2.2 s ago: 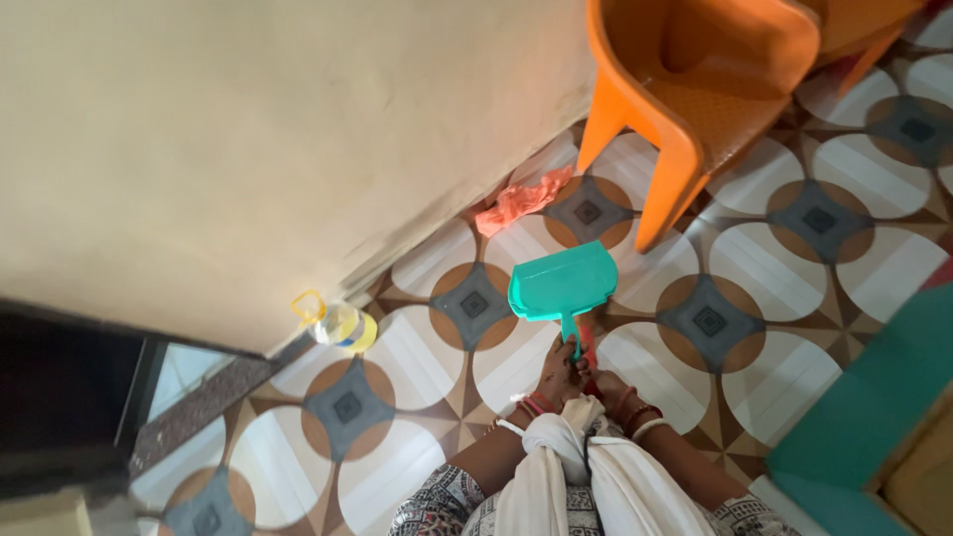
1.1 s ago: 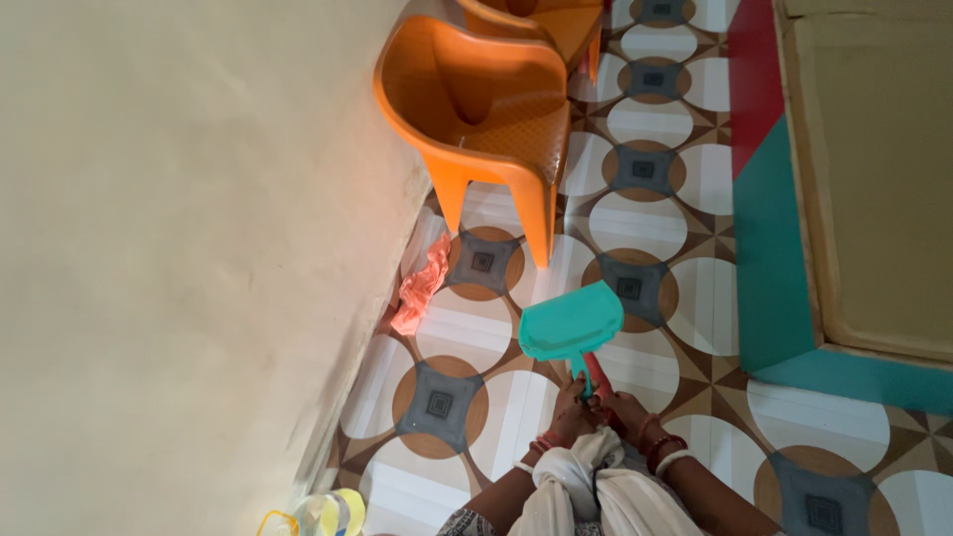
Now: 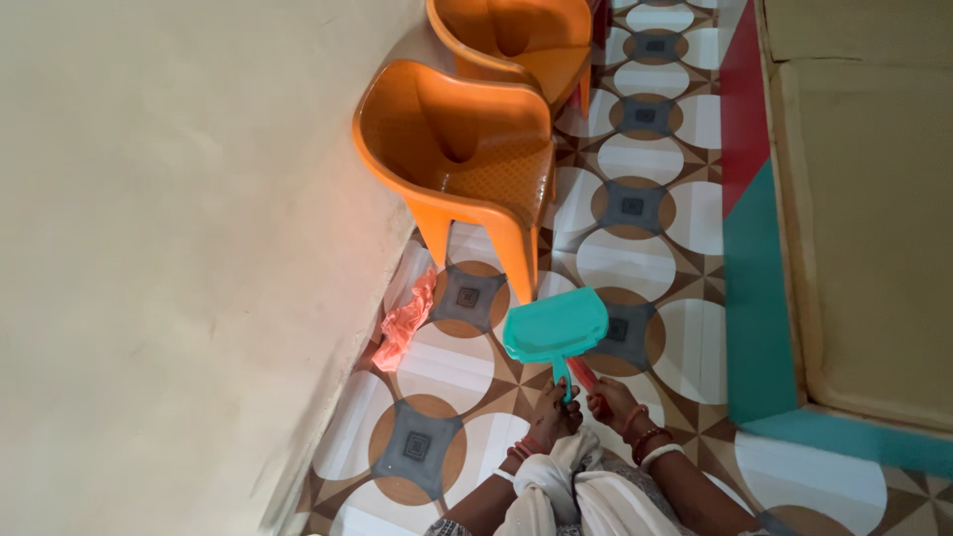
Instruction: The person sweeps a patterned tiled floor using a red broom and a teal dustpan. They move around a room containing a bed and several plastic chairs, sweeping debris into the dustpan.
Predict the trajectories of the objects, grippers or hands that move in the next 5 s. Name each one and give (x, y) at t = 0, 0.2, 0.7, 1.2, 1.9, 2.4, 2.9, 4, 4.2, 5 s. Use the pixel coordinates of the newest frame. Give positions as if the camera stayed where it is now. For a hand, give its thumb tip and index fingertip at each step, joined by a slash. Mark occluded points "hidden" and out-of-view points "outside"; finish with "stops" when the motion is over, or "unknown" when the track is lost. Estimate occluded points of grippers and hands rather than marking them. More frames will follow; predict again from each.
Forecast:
teal plastic dustpan: (555, 329) (576, 323) (621, 320) (632, 302) (631, 298) (645, 284) (677, 247) (711, 230) (703, 231) (697, 232)
red-handled broom: (579, 371) (603, 362) (651, 359) (648, 345) (650, 345) (699, 310) (705, 292) (720, 272) (720, 274) (717, 280)
left hand: (565, 381)/(563, 382) (586, 373)/(584, 370) (626, 368)/(625, 367) (631, 350)/(634, 349) (626, 345)/(627, 342) (644, 328)/(642, 326) (677, 290)/(675, 292) (712, 276)/(713, 277) stops
right hand: (587, 383)/(585, 380) (604, 369)/(599, 362) (632, 390)/(630, 390) (653, 358)/(651, 350) (638, 361)/(637, 362) (682, 336)/(685, 338) (684, 303)/(681, 306) (710, 265)/(702, 264) (696, 289)/(681, 282) (696, 292)/(688, 294)

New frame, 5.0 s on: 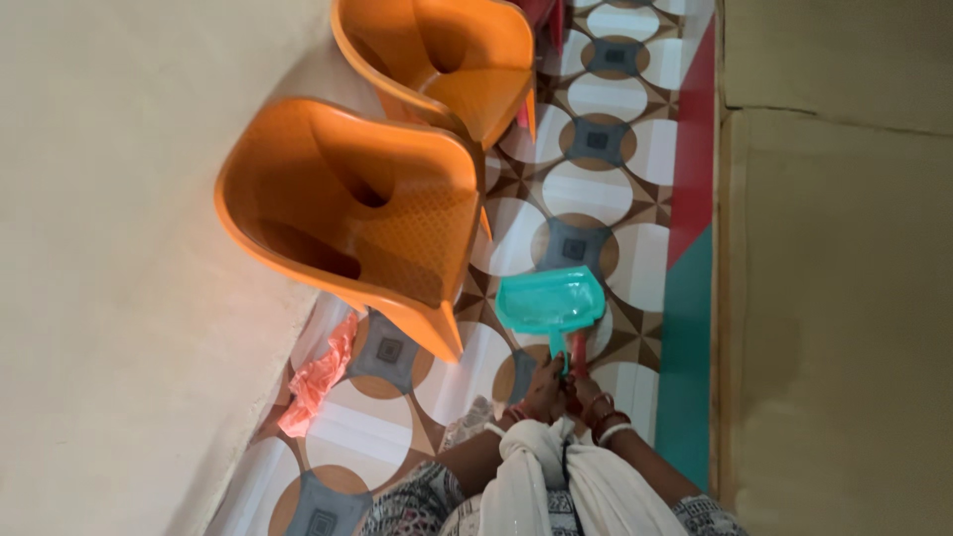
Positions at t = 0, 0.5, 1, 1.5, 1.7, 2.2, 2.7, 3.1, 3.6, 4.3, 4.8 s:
teal plastic dustpan: (551, 304) (556, 286) (562, 291) (551, 289) (557, 280) (579, 250) (593, 226) (587, 236) (580, 234) (592, 251) (600, 238)
red-handled broom: (578, 348) (579, 373) (592, 348) (569, 334) (586, 319) (601, 291) (616, 265) (623, 273) (596, 275) (627, 311) (615, 291)
left hand: (560, 351)/(566, 355) (569, 336)/(572, 337) (570, 344)/(571, 335) (557, 344)/(561, 335) (560, 338)/(565, 331) (586, 305)/(587, 298) (599, 279)/(599, 276) (591, 287)/(593, 287) (587, 285)/(590, 284) (595, 307)/(595, 307) (604, 300)/(605, 292)
right hand: (557, 362)/(551, 364) (563, 363)/(559, 365) (569, 369)/(567, 386) (567, 343)/(566, 347) (578, 316)/(578, 319) (581, 312)/(578, 324) (615, 260)/(613, 263) (600, 280)/(603, 272) (598, 278)/(595, 280) (620, 295)/(612, 308) (624, 303)/(618, 300)

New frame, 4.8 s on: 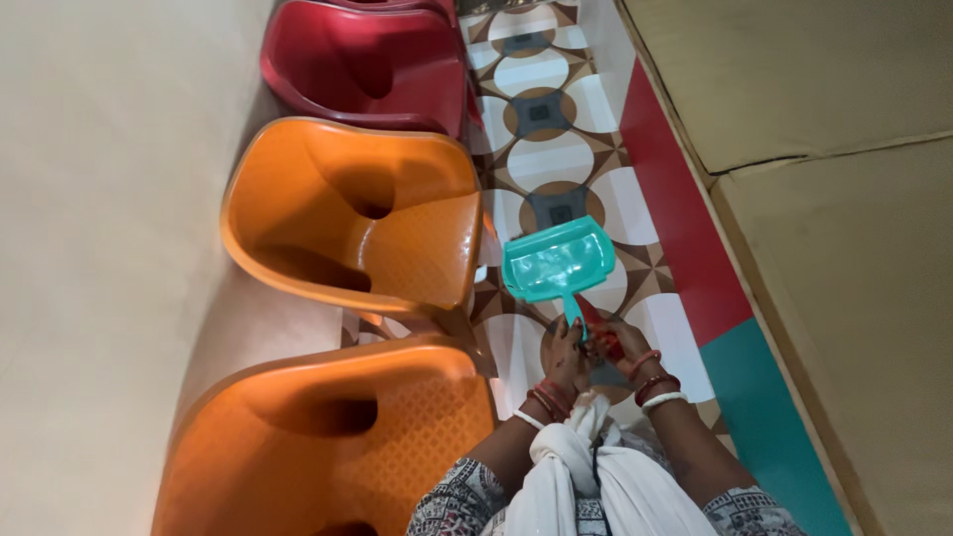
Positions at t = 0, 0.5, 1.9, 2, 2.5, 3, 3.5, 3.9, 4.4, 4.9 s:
teal plastic dustpan: (560, 265) (566, 228) (552, 235) (552, 235) (551, 229) (548, 228) (553, 223) (543, 214) (538, 211) (535, 212)
red-handled broom: (588, 313) (605, 277) (579, 277) (583, 274) (608, 266) (573, 281) (604, 250) (592, 247) (578, 243) (574, 239)
left hand: (580, 325)/(579, 316) (592, 284)/(588, 270) (570, 288)/(572, 283) (573, 287)/(572, 280) (572, 283)/(569, 274) (566, 278)/(567, 273) (570, 275)/(567, 269) (559, 263)/(559, 254) (554, 259)/(554, 258) (550, 260)/(549, 250)
right hand: (601, 323)/(593, 320) (598, 299)/(593, 303) (581, 286)/(577, 292) (585, 280)/(580, 285) (594, 280)/(595, 283) (575, 289)/(572, 294) (593, 264)/(594, 267) (557, 283)/(554, 284) (574, 250)/(576, 249) (549, 258)/(547, 262)

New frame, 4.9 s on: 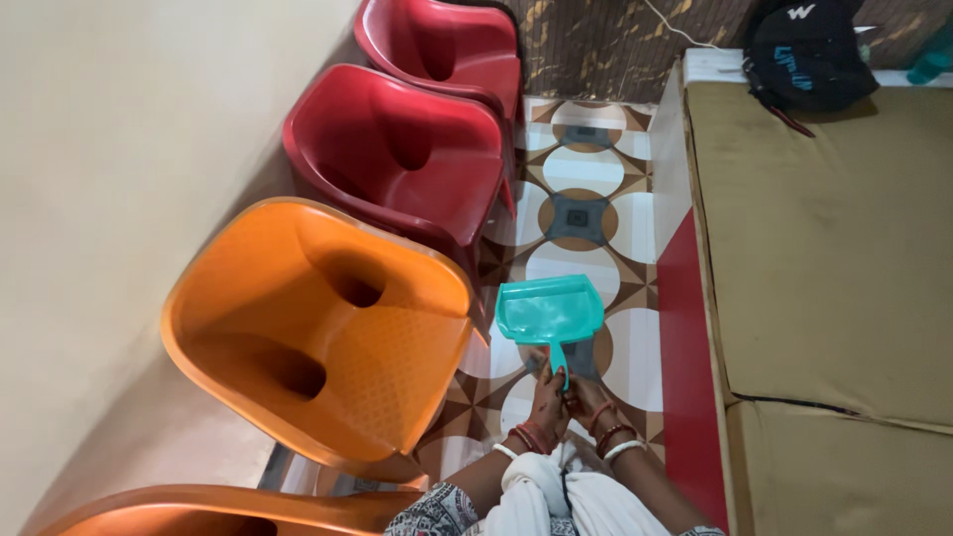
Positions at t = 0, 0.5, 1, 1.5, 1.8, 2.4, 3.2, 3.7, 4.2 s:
teal plastic dustpan: (551, 313) (549, 302) (556, 315) (563, 304) (566, 302) (562, 321) (575, 273) (572, 275) (574, 282)
red-handled broom: (591, 349) (587, 343) (595, 342) (603, 341) (619, 341) (598, 360) (596, 316) (618, 305) (594, 323)
left hand: (560, 369)/(561, 357) (565, 357)/(565, 354) (571, 364)/(572, 352) (575, 356)/(576, 354) (579, 358)/(577, 355) (572, 371)/(573, 367) (583, 321)/(584, 319) (578, 326)/(577, 325) (585, 327)/(587, 323)
right hand: (560, 366)/(558, 370) (584, 355)/(579, 358) (571, 367)/(567, 374) (609, 347)/(606, 351) (607, 358)/(607, 361) (606, 362)/(599, 358) (593, 332)/(590, 316) (609, 318)/(612, 320) (589, 335)/(586, 336)

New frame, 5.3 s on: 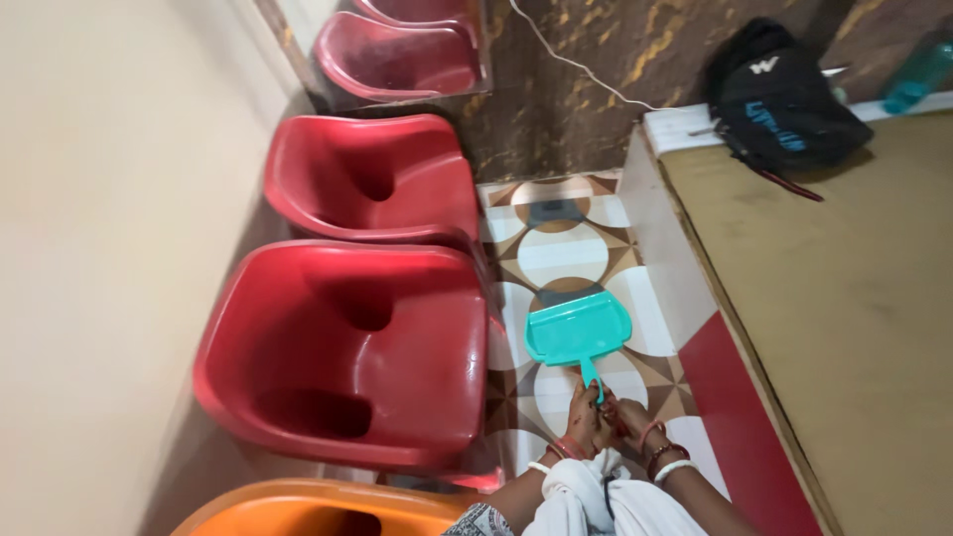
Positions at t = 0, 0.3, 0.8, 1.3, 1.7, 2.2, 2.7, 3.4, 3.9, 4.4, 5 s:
teal plastic dustpan: (579, 332) (576, 328) (576, 324) (583, 304) (565, 289) (569, 253) (590, 229) (577, 237) (574, 219) (548, 191) (534, 157)
red-handled broom: (609, 398) (610, 365) (619, 370) (616, 346) (618, 344) (597, 296) (641, 270) (623, 259) (598, 276) (587, 221) (572, 207)
left hand: (598, 379)/(597, 378) (594, 386)/(590, 379) (592, 381)/(589, 377) (598, 360)/(596, 354) (580, 337)/(578, 338) (584, 304)/(581, 296) (605, 274)/(603, 270) (596, 280)/(593, 276) (588, 260)/(588, 254) (565, 230)/(563, 227) (555, 189)/(552, 184)
right hand: (599, 396)/(596, 392) (621, 371)/(625, 362) (613, 391)/(611, 395) (621, 362)/(621, 355) (608, 360)/(608, 364) (608, 304)/(603, 301) (631, 278)/(629, 275) (625, 269)/(625, 266) (596, 280)/(595, 285) (592, 231)/(589, 228) (565, 202)/(554, 199)

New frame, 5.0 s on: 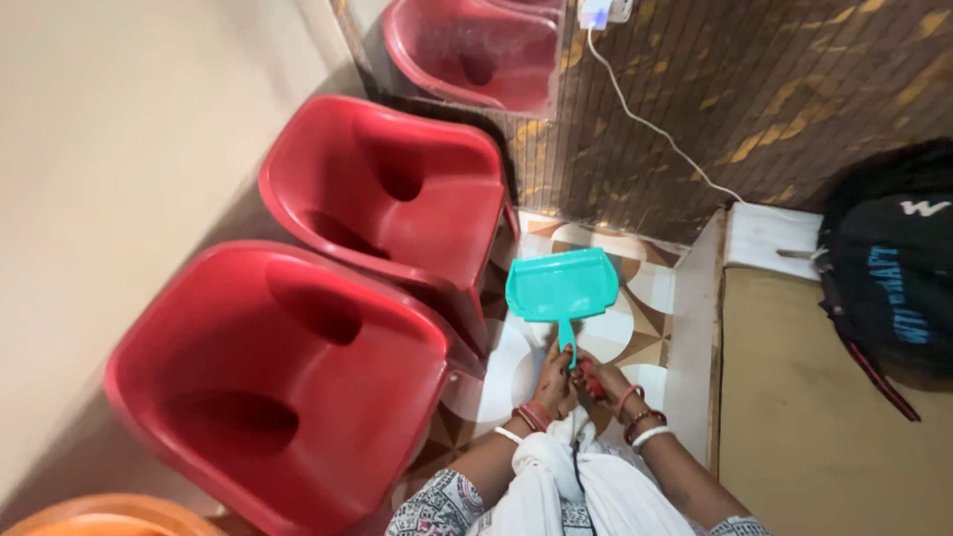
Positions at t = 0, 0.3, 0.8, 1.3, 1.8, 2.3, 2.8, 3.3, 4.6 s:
teal plastic dustpan: (563, 289) (555, 277) (537, 311) (498, 342) (474, 357) (380, 405) (267, 521) outside outside
red-handled broom: (588, 375) (588, 316) (577, 348) (543, 366) (509, 397) (465, 431) (403, 444) hidden outside
left hand: (571, 348)/(572, 338) (569, 333)/(568, 325) (561, 360)/(558, 350) (527, 388)/(524, 377) (504, 415)/(486, 398) (421, 447)/(415, 436) (341, 514)/(332, 514) outside outside
right hand: (581, 364)/(569, 352) (598, 325)/(595, 320) (577, 366)/(567, 347) (541, 376)/(544, 378) (509, 404)/(498, 403) (447, 434)/(446, 449) (375, 515)/(374, 514) outside outside

